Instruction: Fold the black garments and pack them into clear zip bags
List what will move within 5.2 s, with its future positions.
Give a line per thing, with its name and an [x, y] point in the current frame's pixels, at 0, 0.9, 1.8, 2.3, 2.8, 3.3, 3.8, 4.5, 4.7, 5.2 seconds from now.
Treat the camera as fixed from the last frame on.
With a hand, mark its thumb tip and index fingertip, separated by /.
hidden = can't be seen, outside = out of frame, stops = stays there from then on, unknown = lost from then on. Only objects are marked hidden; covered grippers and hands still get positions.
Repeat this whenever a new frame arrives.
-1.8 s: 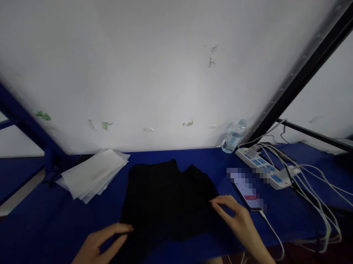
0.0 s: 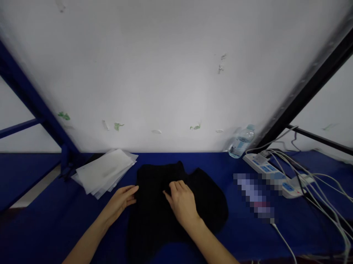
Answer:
black garment: [159, 199] [170, 198] [160, 209] [162, 199] [162, 198] [165, 201] [167, 202] [166, 201] [169, 201] [173, 200]
clear zip bag: [104, 170] [104, 170] [104, 170] [104, 170] [106, 169] [141, 177] [147, 179] [156, 183] stops
left hand: [140, 185]/[143, 188] [147, 186]/[148, 189] [153, 190]/[151, 186] [138, 181]/[137, 176] [113, 175]/[110, 178] [147, 188]/[147, 192] unknown
right hand: [166, 189]/[168, 191] [195, 184]/[198, 188] [141, 228]/[145, 202] [161, 188]/[170, 182] [161, 190]/[172, 183] [168, 198]/[166, 190] [170, 195]/[168, 191] [171, 200]/[164, 191] [166, 191]/[166, 192] [170, 201]/[172, 206]

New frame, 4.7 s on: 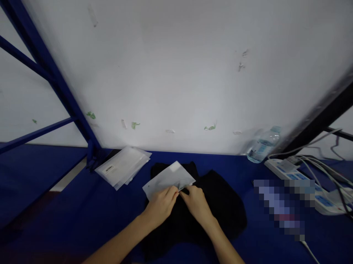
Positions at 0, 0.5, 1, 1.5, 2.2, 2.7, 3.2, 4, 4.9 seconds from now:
black garment: [181, 199] [185, 199] [178, 193] [176, 189] [170, 187] [170, 185] [168, 182] [168, 184] [174, 188]
clear zip bag: [169, 183] [169, 182] [170, 182] [172, 182] [170, 186] [170, 184] [169, 182] [167, 183] [176, 185]
left hand: [177, 193]/[179, 197] [176, 192]/[178, 196] [174, 195]/[176, 200] [173, 190]/[175, 193] [167, 185]/[168, 171] [173, 186]/[179, 174] [176, 197]/[185, 188] [189, 183]/[189, 186] [170, 200]/[171, 207]
right hand: [179, 189]/[178, 190] [183, 199]/[184, 204] [183, 187]/[179, 188] [178, 187]/[176, 190] [173, 185]/[172, 188] [173, 194]/[170, 197] [199, 182]/[193, 176] [196, 182]/[191, 182] [179, 202]/[170, 197]

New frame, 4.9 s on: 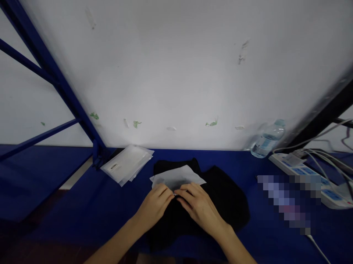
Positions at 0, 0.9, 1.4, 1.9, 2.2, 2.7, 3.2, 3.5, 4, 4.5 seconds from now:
black garment: [175, 183] [176, 183] [175, 185] [175, 184] [174, 185] [173, 190] [172, 190] [173, 191] [217, 160] [226, 159]
clear zip bag: [176, 180] [176, 181] [176, 183] [175, 182] [174, 184] [173, 190] [172, 191] [173, 191] [217, 160] [228, 160]
left hand: [172, 195]/[173, 201] [171, 199]/[176, 196] [165, 206]/[167, 198] [184, 194]/[185, 199] [173, 206]/[174, 212] [161, 201]/[168, 185] [168, 200]/[169, 181] [168, 200]/[170, 181] [162, 205]/[163, 183] [155, 181]/[158, 178]
right hand: [180, 197]/[172, 192] [188, 193]/[181, 189] [188, 196]/[180, 192] [192, 198]/[184, 191] [198, 193]/[192, 194] [201, 181]/[196, 179] [187, 180]/[193, 185] [188, 180]/[191, 184] [235, 157]/[236, 158] [204, 159]/[202, 159]

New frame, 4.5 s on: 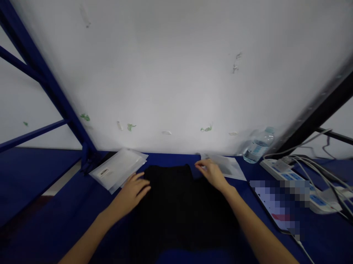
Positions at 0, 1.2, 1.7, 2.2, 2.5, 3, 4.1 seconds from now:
black garment: [182, 208] [185, 212] [182, 212] [183, 209] [182, 205] [184, 206] [179, 201]
left hand: [148, 188]/[152, 184] [144, 202]/[152, 191] unknown
right hand: [199, 165]/[197, 165] [212, 178]/[209, 177] [229, 237]/[225, 226] [225, 189]/[225, 193] [220, 189]/[223, 191] [224, 189]/[229, 196] [202, 187]/[206, 193]

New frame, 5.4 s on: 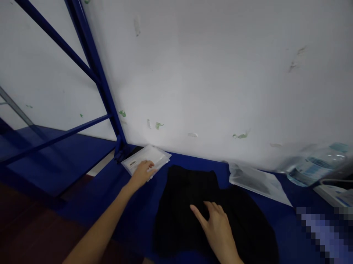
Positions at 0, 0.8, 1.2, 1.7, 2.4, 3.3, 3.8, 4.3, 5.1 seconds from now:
black garment: [190, 205] [195, 208] [195, 207] [196, 205] [193, 203] [185, 188] [184, 185] [183, 185] [178, 182]
clear zip bag with barcode label: [145, 161] [177, 178] [183, 184] [183, 186] [181, 189] [183, 188] [184, 187] [182, 186] [178, 184]
left hand: [159, 171]/[158, 170] [176, 182]/[176, 186] [190, 200]/[193, 205] [183, 192]/[184, 198] [188, 198]/[189, 203] [183, 204]/[191, 209] [184, 208]/[183, 212] [192, 198]/[197, 194] [191, 187]/[194, 185]
right hand: [194, 207]/[201, 202] [198, 212]/[204, 216] [206, 206]/[199, 195] [202, 208]/[197, 199] [195, 199]/[194, 205] [185, 199]/[187, 200] [214, 199]/[212, 200] [213, 197]/[205, 189] [207, 193]/[201, 185]

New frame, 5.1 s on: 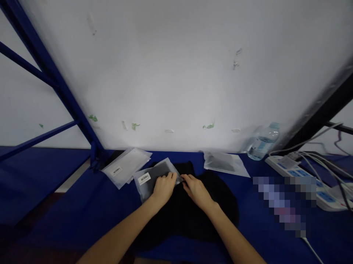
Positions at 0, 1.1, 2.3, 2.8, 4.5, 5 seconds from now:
black garment: [160, 178] [169, 180] hidden [220, 156] [223, 153] [223, 153]
clear zip bag with barcode label: [157, 180] [167, 180] hidden [219, 157] [223, 154] [223, 154]
left hand: [171, 180]/[173, 177] [153, 203]/[158, 202] [162, 202]/[162, 182] [162, 201]/[162, 181] [157, 202]/[163, 186] [148, 246]/[160, 228]
right hand: [185, 182]/[180, 176] [194, 183]/[189, 182] unknown

